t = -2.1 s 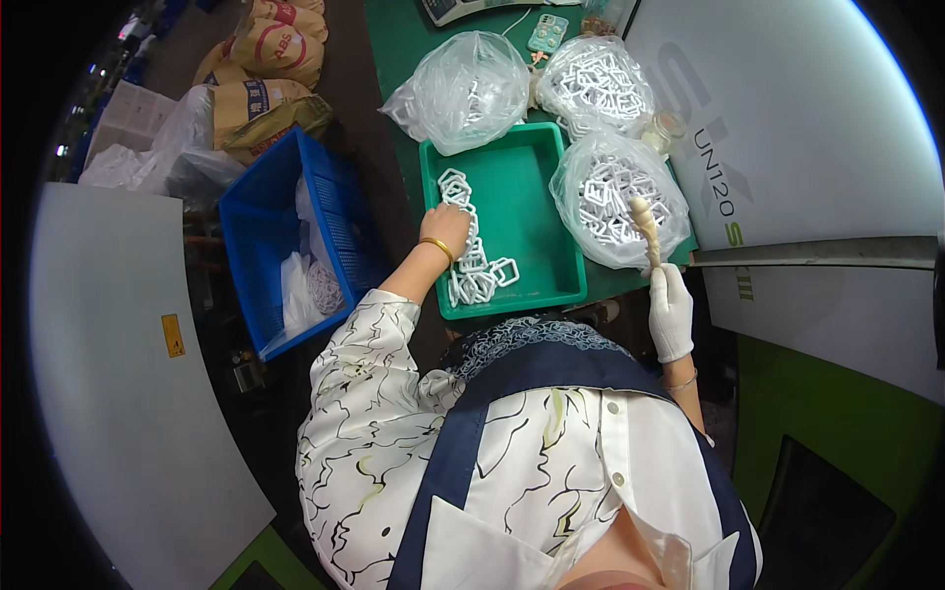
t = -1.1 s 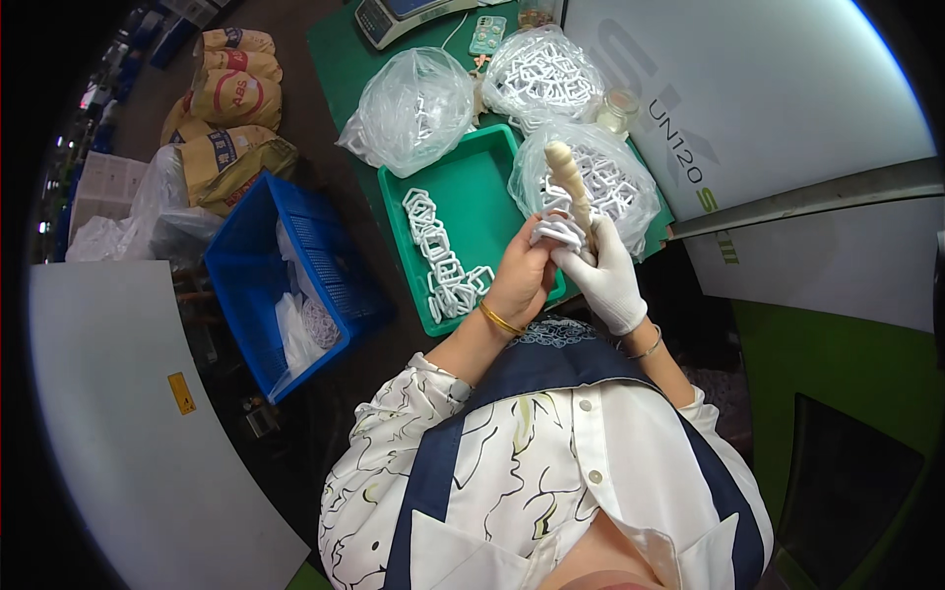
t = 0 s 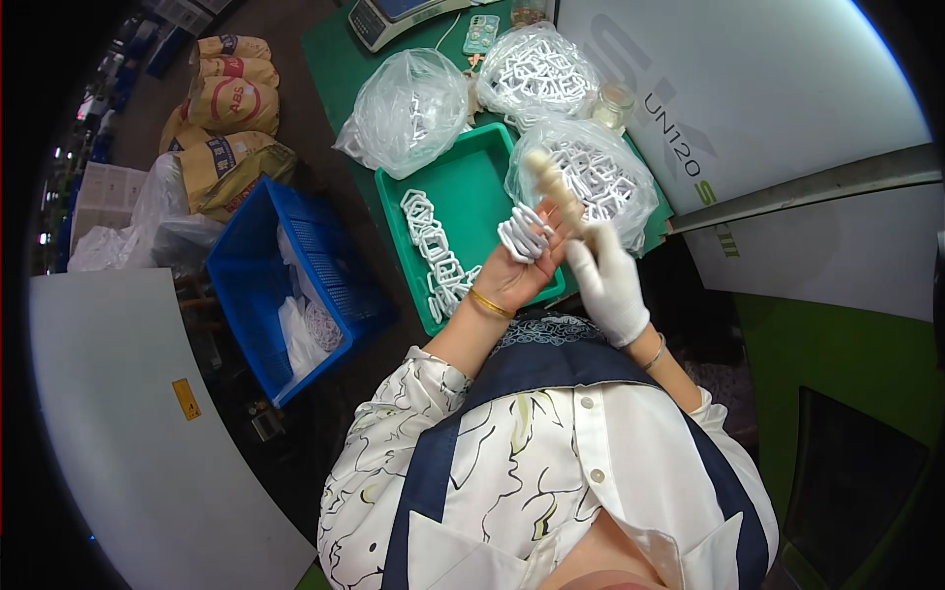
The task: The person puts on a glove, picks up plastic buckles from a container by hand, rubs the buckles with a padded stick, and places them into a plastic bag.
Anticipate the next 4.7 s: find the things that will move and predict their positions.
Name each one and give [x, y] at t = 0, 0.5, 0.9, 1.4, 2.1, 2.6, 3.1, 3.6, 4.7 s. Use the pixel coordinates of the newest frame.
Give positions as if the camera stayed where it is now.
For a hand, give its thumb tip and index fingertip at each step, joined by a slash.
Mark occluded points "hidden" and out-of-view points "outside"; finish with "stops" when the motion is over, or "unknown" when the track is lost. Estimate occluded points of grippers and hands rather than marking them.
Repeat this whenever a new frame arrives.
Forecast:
padded wooden stick: [558, 190] [566, 181] [601, 170] [586, 182] [599, 203] [686, 191] [626, 219] [627, 188] [613, 216]
bunch of white plastic buckles: [524, 233] [537, 249] [545, 233] [541, 231] [531, 229] [526, 135] hidden hidden hidden
left hand: [529, 217]/[554, 196] [553, 231]/[572, 215] [550, 227]/[568, 206] [549, 224]/[563, 204] [539, 224]/[558, 197] [537, 135]/[532, 103] [501, 215]/[478, 175] [475, 258]/[477, 233] [463, 235]/[465, 226]
right hand: [574, 243]/[577, 237] [574, 237]/[585, 228] [576, 236]/[590, 219] [572, 248]/[594, 231] [617, 247]/[611, 251] [687, 235]/[678, 239] [642, 246]/[640, 245] [631, 213]/[631, 214] [631, 246]/[629, 243]

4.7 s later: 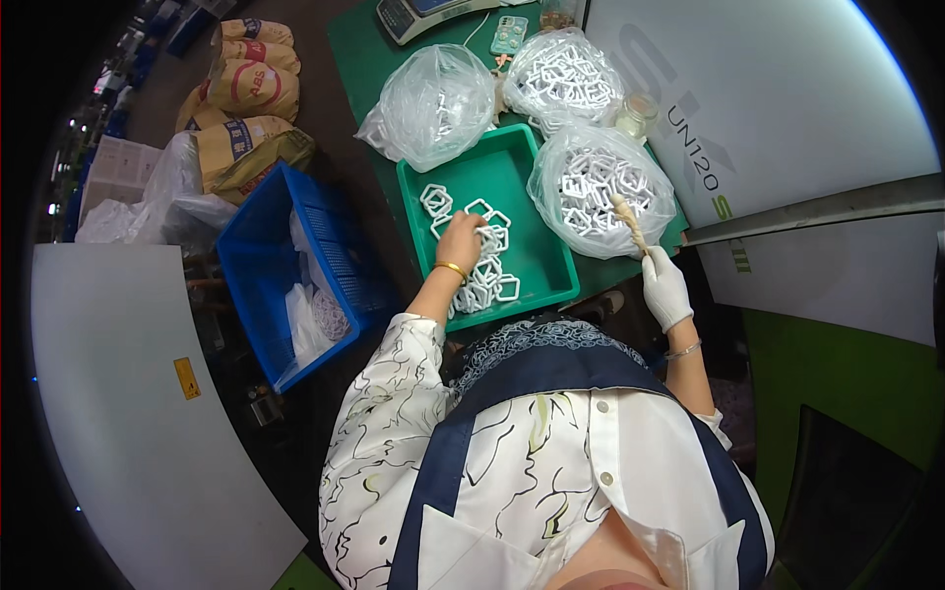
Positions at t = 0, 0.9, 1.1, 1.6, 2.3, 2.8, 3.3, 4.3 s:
padded wooden stick: [631, 224] [571, 214] [583, 185] [567, 213] [589, 188] [597, 190] [560, 216] [680, 202]
bunch of white plastic buckles: [478, 226] [525, 208] [564, 224] [530, 213] [560, 233] [556, 236] [586, 232] hidden
left hand: [479, 233]/[482, 225] [523, 210]/[525, 194] [550, 218]/[560, 205] [543, 203]/[554, 195] [569, 220]/[587, 197] [567, 222]/[597, 200] [575, 229]/[592, 215] [567, 201]/[563, 153]
right hand: [647, 256]/[644, 253] [586, 257]/[582, 248] [582, 242]/[587, 226] [592, 250]/[593, 243] [588, 241]/[595, 230] [595, 244]/[587, 234] [570, 263]/[588, 251] [683, 242]/[673, 246]

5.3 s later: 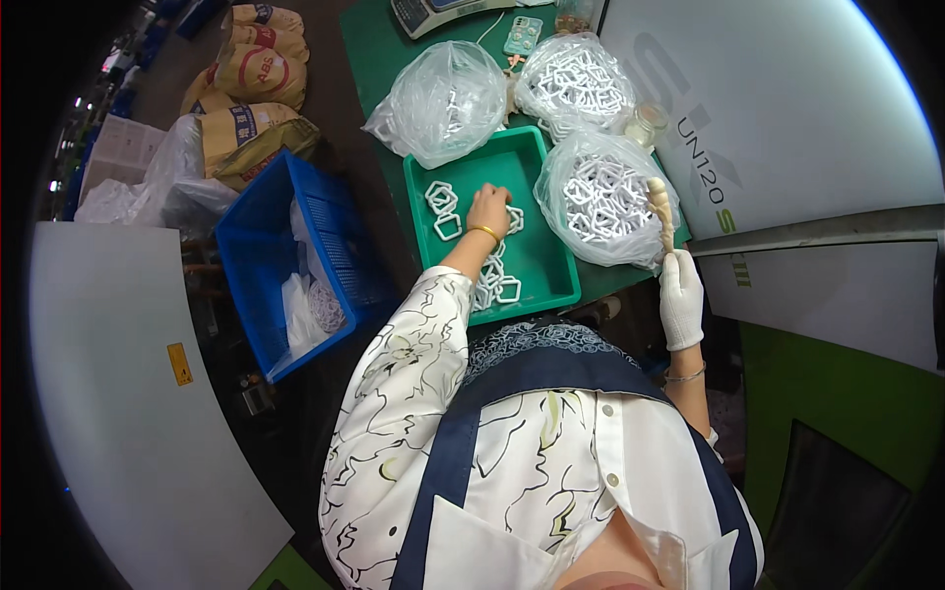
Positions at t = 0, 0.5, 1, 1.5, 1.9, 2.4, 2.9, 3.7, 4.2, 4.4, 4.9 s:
padded wooden stick: [663, 215] [657, 215] [650, 216] [643, 215] [610, 227] [585, 216] [568, 217] [583, 201] [624, 191] [588, 200] [604, 191]
bunch of white plastic buckles: [502, 211] [486, 227] [492, 247] [511, 271] [496, 257] [537, 220] [580, 238] [563, 249] [567, 251] [561, 244] [571, 239]
left hand: [504, 209]/[505, 201] [485, 231]/[489, 224] [487, 246]/[486, 236] [505, 264]/[508, 257] [489, 253]/[491, 245] [538, 227]/[541, 207] [576, 243]/[581, 206] [586, 238]/[610, 215] [581, 234]/[596, 220] stops
right hand: [669, 257]/[663, 259] [663, 255]/[657, 257] [661, 255]/[653, 261] [654, 255]/[646, 260] [629, 266]/[623, 269] [593, 264]/[587, 261] [579, 264]/[595, 243] [579, 260]/[584, 258] [604, 240]/[599, 244] [579, 259]/[588, 249] [597, 251]/[615, 238]

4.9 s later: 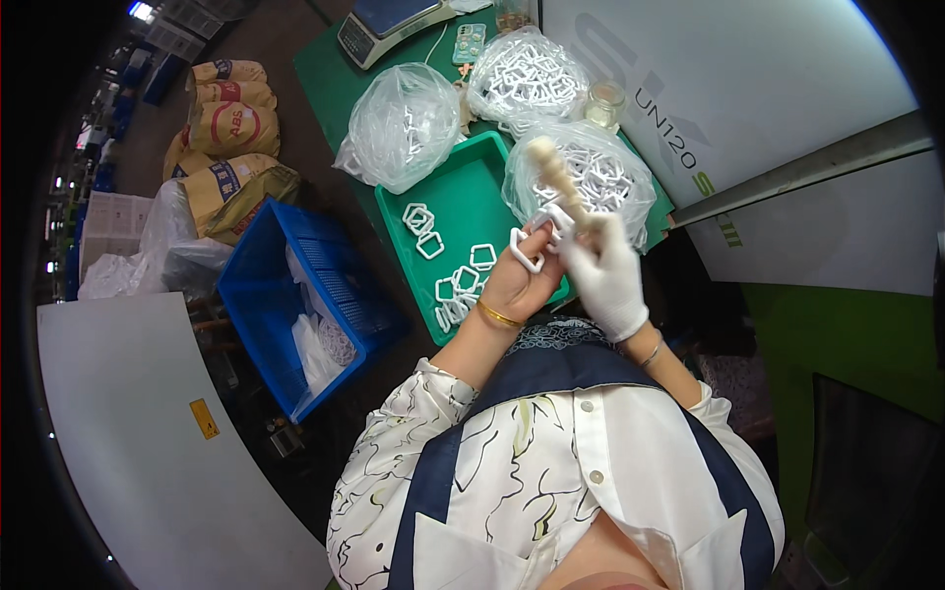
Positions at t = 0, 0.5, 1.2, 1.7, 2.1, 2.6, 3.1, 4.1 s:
padded wooden stick: [561, 181] [555, 227] [664, 172] [635, 197] [587, 178] [607, 190] [610, 201] [603, 200]
bunch of white plastic buckles: [539, 236] [521, 222] [542, 151] hidden hidden hidden hidden hidden
bunch of white plastic buckles: hidden hidden hidden hidden hidden [493, 261] [495, 283] [454, 273]
left hand: [542, 225]/[558, 206] [517, 209]/[540, 186] [547, 155]/[529, 105] [502, 233]/[483, 195] [487, 284]/[465, 254] [493, 254]/[483, 248] [494, 277]/[488, 268] [453, 271]/[452, 263]
right hand: [566, 243]/[581, 226] [589, 263]/[584, 262] [674, 216]/[660, 222] [644, 226]/[644, 227] [593, 200]/[601, 195] [614, 219]/[615, 215] [620, 231]/[619, 227] [615, 231]/[615, 227]

